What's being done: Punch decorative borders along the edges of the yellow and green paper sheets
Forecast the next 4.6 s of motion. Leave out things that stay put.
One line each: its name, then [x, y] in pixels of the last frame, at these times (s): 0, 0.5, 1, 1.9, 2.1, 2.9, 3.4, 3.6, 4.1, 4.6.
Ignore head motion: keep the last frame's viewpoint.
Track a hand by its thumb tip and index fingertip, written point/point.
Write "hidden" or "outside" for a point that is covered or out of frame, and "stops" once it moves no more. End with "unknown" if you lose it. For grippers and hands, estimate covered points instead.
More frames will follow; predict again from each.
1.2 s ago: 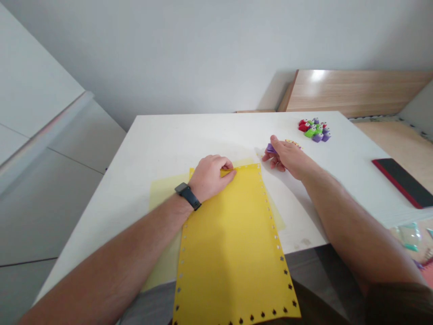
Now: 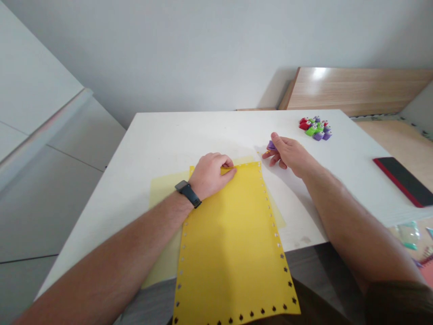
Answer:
purple craft punch: [272, 146] [271, 148] [271, 148] [268, 149] [269, 149] [271, 147] [269, 150] [268, 152] [266, 156] [266, 156]
right hand: [272, 133]/[270, 149] [270, 135]/[269, 151] [270, 135]/[268, 150] [265, 141]/[266, 153] [267, 139]/[267, 152] [269, 137]/[268, 151] [266, 142]/[268, 154] [264, 143]/[267, 155] [263, 152]/[264, 155] [274, 146]/[268, 141]

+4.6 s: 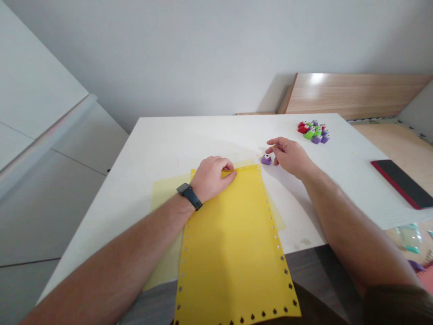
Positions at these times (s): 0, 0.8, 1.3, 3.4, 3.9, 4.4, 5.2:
purple craft punch: [266, 159] [266, 159] [273, 145] [281, 142] [284, 142] [263, 157] [264, 157]
bright yellow punched sheet: [233, 238] [233, 238] [233, 238] [233, 238] [233, 238] [234, 238] [258, 223]
left hand: [234, 173]/[232, 173] [234, 173]/[232, 173] [235, 173]/[231, 173] [234, 171]/[232, 173] [234, 171]/[231, 172] [234, 170]/[231, 171] [218, 154]/[217, 156]
right hand: [273, 150]/[267, 145] [269, 152]/[266, 150] [270, 146]/[271, 145] [282, 132]/[283, 138] [282, 135]/[284, 140] [261, 156]/[263, 154] [327, 285]/[288, 234]

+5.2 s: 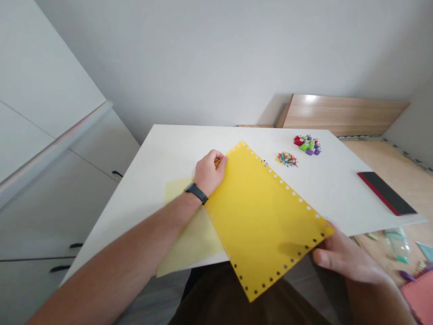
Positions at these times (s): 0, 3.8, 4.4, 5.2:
bunch of colorful craft punches: [308, 144] [309, 143] [301, 139] [278, 136]
left hand: [226, 158]/[224, 161] [239, 167]/[232, 175] stops
right hand: [316, 259]/[285, 227] [302, 151]/[319, 142] [293, 142]/[307, 132] [271, 139]/[276, 130]

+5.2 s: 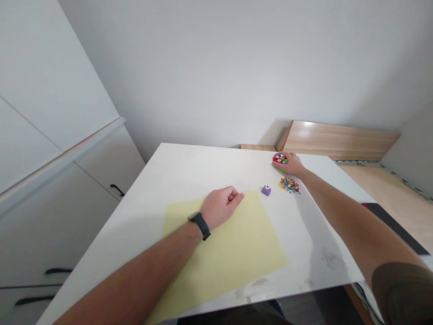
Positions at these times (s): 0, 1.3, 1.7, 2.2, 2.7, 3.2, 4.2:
purple craft punch: [266, 190] [266, 190] [266, 190] [252, 181] [226, 176] stops
bunch of colorful craft punches: [281, 161] [202, 173] stops
right hand: [274, 163]/[279, 154] [199, 179]/[203, 155] [244, 180]/[244, 166] [249, 183]/[246, 176] [238, 180]/[239, 174] [258, 197]/[258, 197] [284, 189]/[282, 191]

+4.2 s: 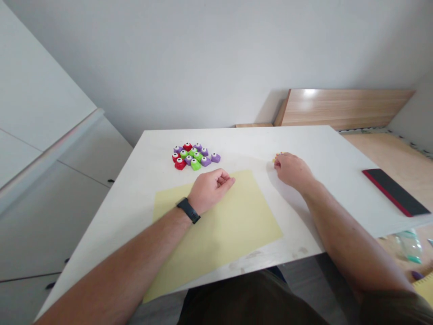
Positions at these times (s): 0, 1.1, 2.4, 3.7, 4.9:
pale yellow paper stack: [211, 227] [213, 221] [201, 219] [204, 219] [199, 217]
green paper sheet: hidden hidden [247, 209] [255, 207] [252, 201]
left hand: [235, 180]/[230, 183] [251, 290]/[251, 255] [229, 238]/[225, 251] [236, 244]/[229, 253] [210, 244]/[207, 246]
right hand: [278, 165]/[277, 167] [277, 158]/[278, 162] [257, 190]/[253, 179] [258, 181]/[256, 176] [261, 175]/[273, 178]

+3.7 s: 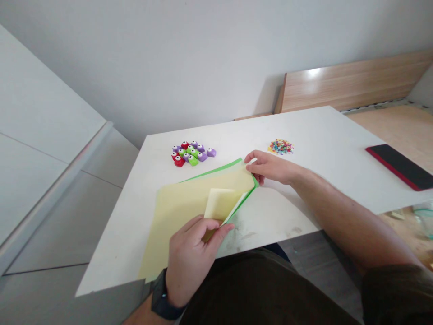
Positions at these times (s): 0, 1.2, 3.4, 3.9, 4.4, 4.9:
pale yellow paper stack: [198, 206] [191, 204] [183, 213] [183, 213] [183, 213] [236, 244]
green paper sheet: [248, 193] [244, 188] [266, 179] [206, 196] [205, 206] [207, 208]
left hand: [227, 225]/[220, 233] [202, 226]/[199, 227] [206, 200]/[215, 186] [160, 205]/[161, 205] [169, 211]/[163, 205] [171, 210]/[169, 202]
right hand: [248, 169]/[246, 164] [250, 162]/[263, 165] [282, 139]/[255, 143] [249, 177]/[262, 185] [251, 184]/[255, 180] [253, 183]/[262, 189]

